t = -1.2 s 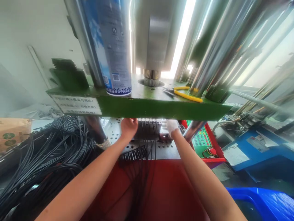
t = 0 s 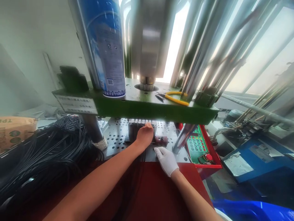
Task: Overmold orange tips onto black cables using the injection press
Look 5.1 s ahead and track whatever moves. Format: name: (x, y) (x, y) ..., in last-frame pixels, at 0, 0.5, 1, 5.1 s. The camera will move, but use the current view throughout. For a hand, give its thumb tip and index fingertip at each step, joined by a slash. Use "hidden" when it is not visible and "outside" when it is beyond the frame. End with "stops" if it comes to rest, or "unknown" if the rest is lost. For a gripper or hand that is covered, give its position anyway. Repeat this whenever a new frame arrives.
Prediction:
left hand: (146, 131)/(148, 129) (143, 131)/(145, 130) (140, 130)/(142, 129) unknown

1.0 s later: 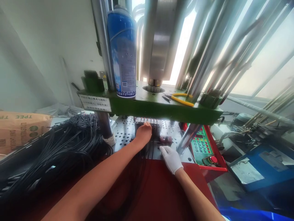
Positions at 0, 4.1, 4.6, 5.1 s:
bunch of black cables: (138, 179) (138, 179) (138, 179) (120, 191)

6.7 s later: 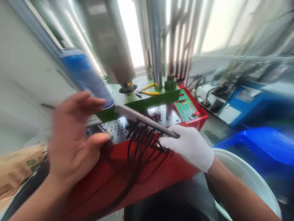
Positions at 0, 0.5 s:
metal fixture bar for black cables: (146, 121) (180, 153)
bunch of black cables: (137, 163) (158, 190)
left hand: (106, 139)/(106, 108) (180, 178)/(180, 184)
right hand: (159, 142)/(171, 144) (203, 154)/(205, 178)

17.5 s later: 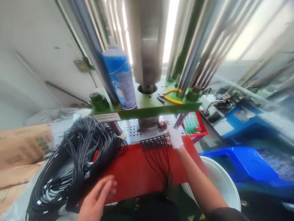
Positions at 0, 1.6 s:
metal fixture bar for black cables: (154, 139) (167, 169)
bunch of black cables: (162, 169) (155, 182)
left hand: (111, 183)/(114, 178) (155, 165)/(148, 169)
right hand: (168, 126)/(164, 134) (217, 169)/(212, 164)

